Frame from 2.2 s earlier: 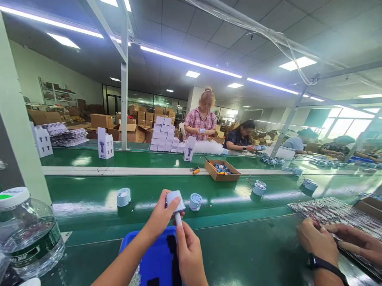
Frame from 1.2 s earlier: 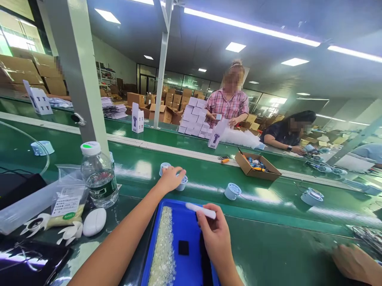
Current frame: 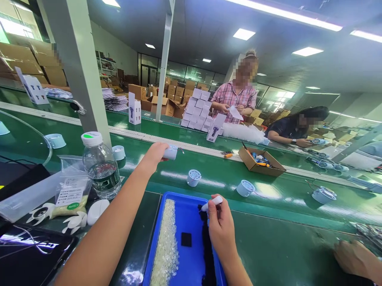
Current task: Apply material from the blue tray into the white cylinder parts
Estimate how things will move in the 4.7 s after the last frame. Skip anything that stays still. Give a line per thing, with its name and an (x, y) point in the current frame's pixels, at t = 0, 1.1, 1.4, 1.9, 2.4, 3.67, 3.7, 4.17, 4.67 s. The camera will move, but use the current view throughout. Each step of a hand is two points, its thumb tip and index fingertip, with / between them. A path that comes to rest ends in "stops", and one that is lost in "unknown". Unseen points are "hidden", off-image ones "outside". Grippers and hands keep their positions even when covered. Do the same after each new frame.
white pen-shaped applicator tool: (212, 203) (216, 202) (219, 200) (200, 209) (202, 212) (220, 200) (220, 200) (209, 209) (212, 205)
bluish-white plastic cylinder part: (170, 152) (199, 169) (211, 174) (202, 169) (199, 168) (215, 182) (216, 183) hidden hidden
left hand: (169, 146)/(168, 147) (194, 162)/(191, 163) (200, 165)/(196, 167) (194, 160)/(190, 162) (192, 159)/(189, 162) (204, 168)/(199, 170) (205, 168)/(200, 171) (216, 164)/(208, 177) (215, 167)/(202, 181)
right hand: (211, 202)/(210, 198) (217, 206)/(216, 199) (219, 202)/(216, 197) (200, 206)/(197, 203) (200, 208)/(200, 217) (223, 203)/(218, 195) (223, 203)/(218, 195) (206, 208)/(198, 206) (213, 210)/(200, 204)

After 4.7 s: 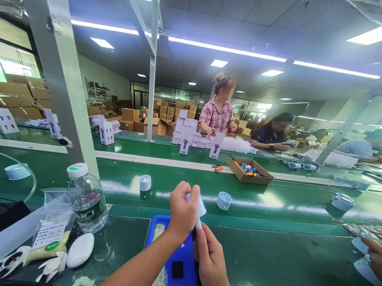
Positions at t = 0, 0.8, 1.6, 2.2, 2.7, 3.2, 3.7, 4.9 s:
white pen-shaped applicator tool: (199, 226) (205, 216) (184, 237) (186, 238) (183, 239) (196, 236) (206, 232) (190, 247)
bluish-white plastic cylinder part: hidden (197, 204) (172, 201) (175, 203) stops
bluish-white plastic cylinder part: (145, 183) (145, 183) (145, 183) (154, 189) (151, 185) (137, 185) (143, 189) (143, 192)
left hand: (196, 185)/(186, 201) (206, 189)/(201, 193) (178, 188)/(179, 188) (160, 189)/(161, 189) (160, 174)/(158, 179) (165, 168)/(163, 172) (167, 168)/(165, 172) (173, 168)/(167, 176)
right hand: (199, 230)/(188, 226) (203, 222)/(197, 219) (187, 230)/(184, 234) (187, 229)/(187, 235) (185, 232)/(183, 234) (193, 228)/(196, 237) (201, 222)/(205, 235) (186, 235)/(190, 245)

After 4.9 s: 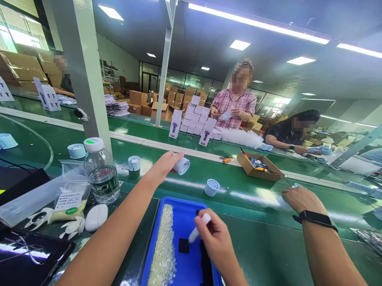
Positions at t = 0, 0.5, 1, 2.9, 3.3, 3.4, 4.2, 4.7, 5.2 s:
white pen-shaped applicator tool: (199, 227) (211, 203) (215, 203) hidden hidden (197, 206) (191, 217) (191, 218) (205, 213)
bluish-white plastic cylinder part: (181, 165) (193, 174) (198, 178) (217, 183) (183, 169) (182, 172) (184, 188) stops
bluish-white plastic cylinder part: (134, 163) (134, 163) (134, 163) (134, 163) (134, 163) (134, 163) (134, 163) (162, 175) (164, 171)
left hand: (185, 152)/(179, 160) (198, 164)/(190, 169) (202, 169)/(191, 169) (221, 178)/(210, 180) (193, 169)/(178, 164) (190, 175)/(179, 167) (182, 173)/(180, 169) (168, 175)/(170, 174) (172, 165)/(170, 165)
right hand: (196, 216)/(199, 225) (218, 206)/(212, 201) (221, 206)/(215, 199) unknown

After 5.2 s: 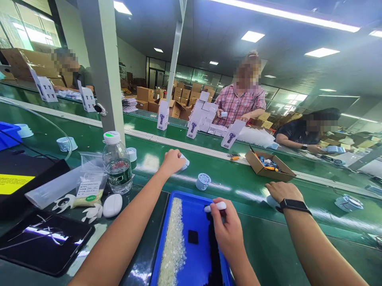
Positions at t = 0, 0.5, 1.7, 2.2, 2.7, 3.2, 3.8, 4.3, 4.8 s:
white pen-shaped applicator tool: (215, 207) (218, 204) (214, 205) (215, 205) (215, 206) (203, 220) (227, 199) (228, 199) (217, 200)
bluish-white plastic cylinder part: (184, 162) (186, 162) (190, 162) (192, 162) (194, 161) (195, 162) (221, 171) (223, 173) (236, 179)
left hand: (181, 160)/(179, 160) (183, 159)/(179, 159) (187, 159)/(182, 159) (188, 159)/(182, 158) (191, 159)/(184, 158) (194, 154)/(187, 157) (214, 165)/(205, 168) (218, 166)/(208, 170) (215, 161)/(204, 174)
right hand: (212, 205)/(211, 205) (218, 201)/(215, 199) (213, 203)/(211, 200) (214, 203)/(211, 200) (214, 203)/(212, 201) (202, 216)/(200, 214) (227, 203)/(225, 195) (229, 203)/(226, 195) (215, 205)/(205, 199)

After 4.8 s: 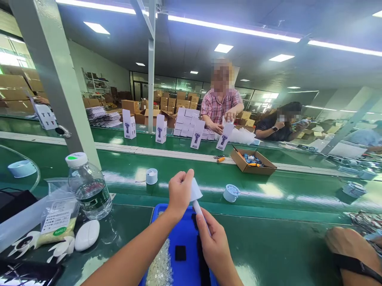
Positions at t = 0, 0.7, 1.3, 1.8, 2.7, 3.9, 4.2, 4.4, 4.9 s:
white pen-shaped applicator tool: (198, 210) (203, 204) (190, 218) (185, 221) (185, 223) (199, 216) (193, 220) (195, 221) (188, 225)
bluish-white plastic cylinder part: (195, 190) (197, 179) (177, 192) stops
bluish-white plastic cylinder part: (152, 176) (152, 176) (152, 176) (159, 181) (145, 173) (138, 170) (138, 170) (141, 170) (143, 172)
left hand: (192, 170)/(183, 185) (201, 175)/(190, 176) (183, 178)/(184, 177) (166, 180)/(164, 180) (167, 164)/(161, 166) (163, 162)/(156, 163) stops
right hand: (196, 216)/(188, 210) (202, 210)/(198, 202) (191, 216)/(190, 215) (186, 218)/(184, 218) (185, 220)/(184, 221) (197, 212)/(197, 217) (192, 216)/(192, 222) (194, 216)/(193, 222) (186, 220)/(187, 229)

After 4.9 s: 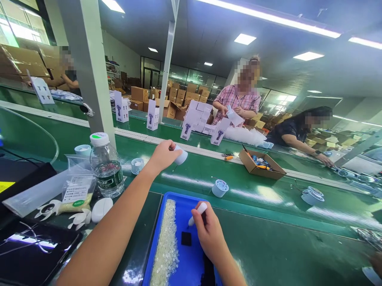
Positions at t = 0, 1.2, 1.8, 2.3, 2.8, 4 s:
white pen-shaped applicator tool: (198, 214) (205, 227) (201, 246) (210, 218) (206, 216) (210, 220)
right hand: (195, 209)/(196, 217) (199, 219)/(206, 231) (191, 234)/(195, 249) (208, 206)/(208, 216) (205, 207)/(205, 216) (204, 208)/(208, 221)

